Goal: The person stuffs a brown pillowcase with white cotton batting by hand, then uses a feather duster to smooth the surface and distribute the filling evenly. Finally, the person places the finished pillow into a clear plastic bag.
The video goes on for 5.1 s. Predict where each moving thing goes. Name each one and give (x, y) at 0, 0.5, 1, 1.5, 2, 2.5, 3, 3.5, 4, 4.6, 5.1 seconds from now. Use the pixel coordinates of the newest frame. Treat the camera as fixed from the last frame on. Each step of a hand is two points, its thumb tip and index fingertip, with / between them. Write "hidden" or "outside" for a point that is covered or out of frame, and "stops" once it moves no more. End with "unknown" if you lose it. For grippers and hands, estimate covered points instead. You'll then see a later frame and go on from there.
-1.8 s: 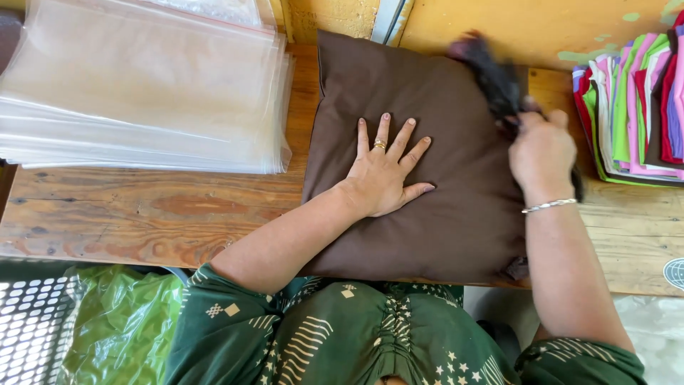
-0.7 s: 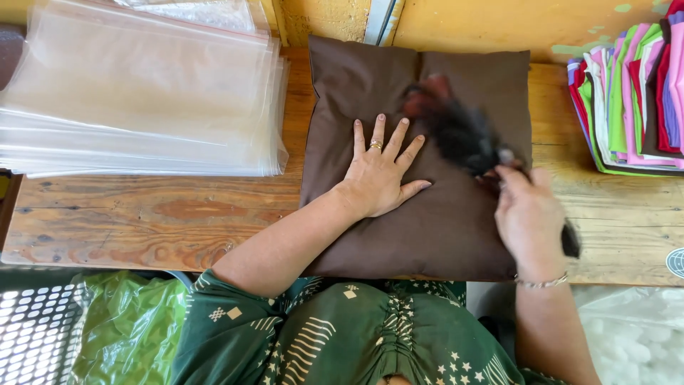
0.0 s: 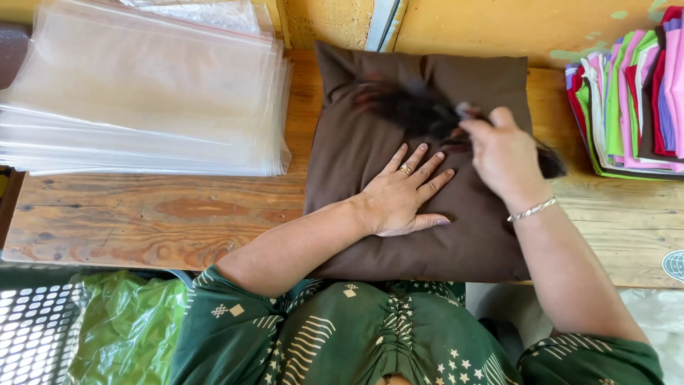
brown pillow: (419, 166) (421, 165) (421, 177) (432, 167) (466, 167) (454, 161) (418, 180) (420, 178) (419, 181) (430, 174) (420, 175)
black and red feather duster: (444, 121) (449, 157) (504, 174) (551, 170) (521, 173) (540, 136) (446, 166) (501, 142) (533, 148) (433, 132) (527, 161)
left hand: (446, 222)/(452, 171) (447, 216)/(441, 176) (405, 158)/(365, 108) (387, 235)/(438, 190) (431, 193)/(436, 146) (425, 216)/(435, 181) (404, 193)/(399, 144) (423, 176)/(406, 122) (418, 157)/(388, 94) (403, 168)/(382, 100) (413, 164)/(393, 105)
right hand: (473, 136)/(463, 123) (477, 188)/(473, 175) (502, 222)/(520, 202) (527, 225)/(546, 213) (520, 232)/(533, 217) (562, 168)/(559, 154) (479, 202)/(465, 187) (518, 193)/(516, 168) (540, 192)/(543, 173) (451, 183)/(450, 160) (529, 215)/(533, 198)

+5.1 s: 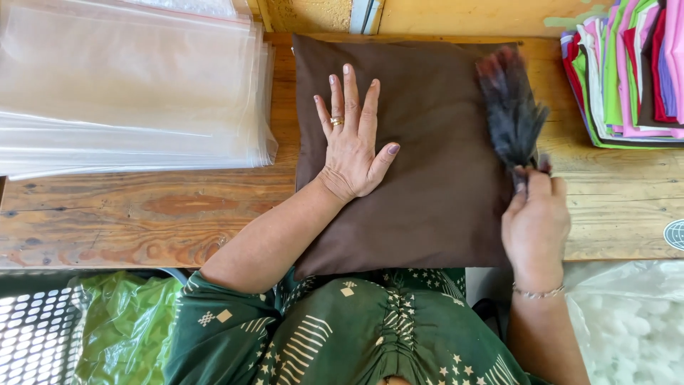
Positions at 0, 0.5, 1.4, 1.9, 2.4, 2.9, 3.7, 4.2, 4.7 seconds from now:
brown pillow: (406, 155) (413, 154) (416, 146) (424, 138) (423, 139) (412, 141) (422, 170) stops
black and red feather duster: (518, 134) (548, 144) (539, 152) (435, 179) (487, 139) (540, 123) (450, 168) (417, 142) (547, 108)
left hand: (398, 144)/(374, 83) (409, 147)/(389, 97) (441, 240)/(438, 162) (434, 236)/(419, 174) (440, 236)/(437, 161) (425, 212)/(432, 179) (421, 191)/(383, 120) (426, 188)/(396, 139) (426, 186)/(398, 120)
right hand: (523, 190)/(526, 173) (556, 197)/(557, 180) (537, 205)/(549, 190) (469, 215)/(459, 201) (514, 190)/(513, 170) (530, 164)/(546, 155) (485, 206)/(478, 185) (462, 181)/(451, 155) (556, 148)/(556, 128)

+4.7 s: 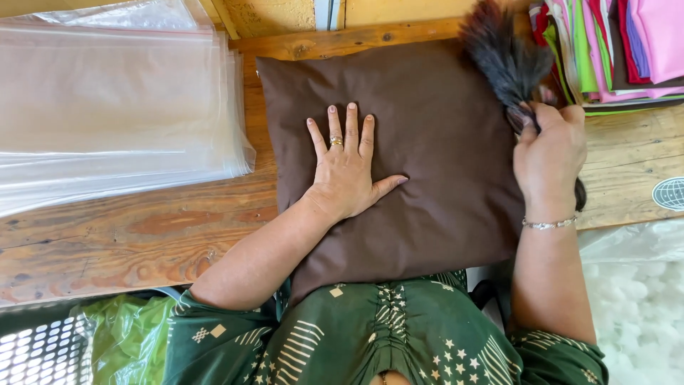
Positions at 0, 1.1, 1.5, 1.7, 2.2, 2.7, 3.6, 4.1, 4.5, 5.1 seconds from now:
brown pillow: (395, 163) (393, 163) (398, 163) (390, 164) (394, 162) (396, 159) (410, 107) (418, 106) (400, 128) (380, 163)
black and red feather duster: (518, 86) (457, 89) (422, 123) (472, 108) (487, 113) (469, 117) (386, 158) (542, 116) (522, 117) (500, 115)
left hand: (405, 177)/(369, 115) (403, 180)/(398, 134) (406, 177)/(393, 141) (368, 135)/(329, 98) (361, 134)/(325, 98) (363, 134)/(330, 105) (389, 167)/(355, 100) (415, 214)/(403, 163) (359, 221)/(353, 214) (398, 180)/(368, 116)
right hand: (531, 124)/(530, 104) (484, 118)/(474, 98) (465, 157)/(456, 133) (497, 143)/(496, 126) (511, 149)/(510, 132) (492, 157)/(492, 142) (415, 199)/(403, 177) (556, 167)/(558, 145) (548, 168)/(553, 148) (522, 148)/(516, 132)

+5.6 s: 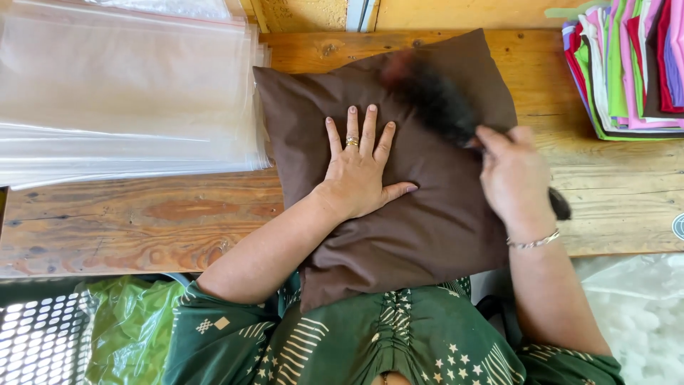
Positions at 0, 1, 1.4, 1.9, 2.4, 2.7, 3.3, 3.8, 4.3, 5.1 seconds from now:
brown pillow: (395, 166) (447, 136) (436, 129) stops
black and red feather duster: (454, 120) (535, 124) (575, 126) stops
left hand: (416, 186)/(392, 123) (397, 121)/(397, 104) (432, 180)/(419, 136) (435, 192)/(425, 137) (426, 240)/(437, 162) (417, 242)/(428, 158) (394, 195)/(389, 130) (264, 101)/(239, 92) (239, 122)/(237, 115) (232, 126)/(228, 125)
right hand: (490, 149)/(478, 129) (545, 114)/(598, 84) (433, 189)/(450, 146) (476, 167)/(493, 127) (502, 177)/(526, 147) (460, 204)/(480, 164) (486, 159)/(506, 126) (388, 167)/(385, 118) (322, 153)/(311, 117) (277, 84)/(271, 72)

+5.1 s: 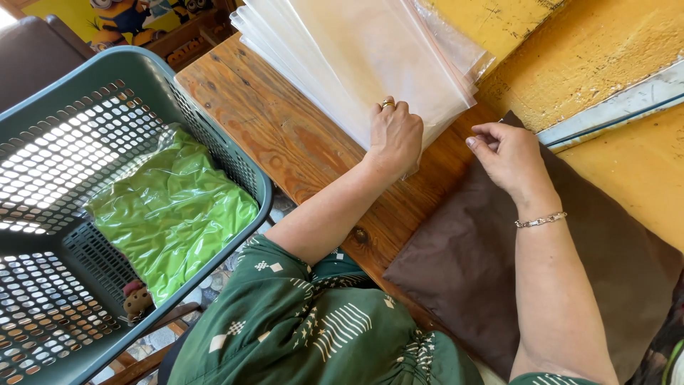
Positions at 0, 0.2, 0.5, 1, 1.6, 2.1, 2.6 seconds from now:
clear plastic bag: (374, 48) (372, 52) (380, 47) (392, 68) (421, 116) (423, 150) (433, 164)
left hand: (413, 137)/(410, 134) (413, 129)/(413, 125) (427, 126)/(420, 123) (464, 163)/(446, 157) (462, 151)/(480, 144) (476, 197)/(465, 204) (496, 235)/(488, 223)
right hand: (471, 141)/(472, 130) (478, 127)/(475, 120) (481, 93)/(486, 92) (488, 109)/(488, 101) (562, 155)/(538, 153) (569, 197)/(608, 192) (507, 208)/(501, 208)

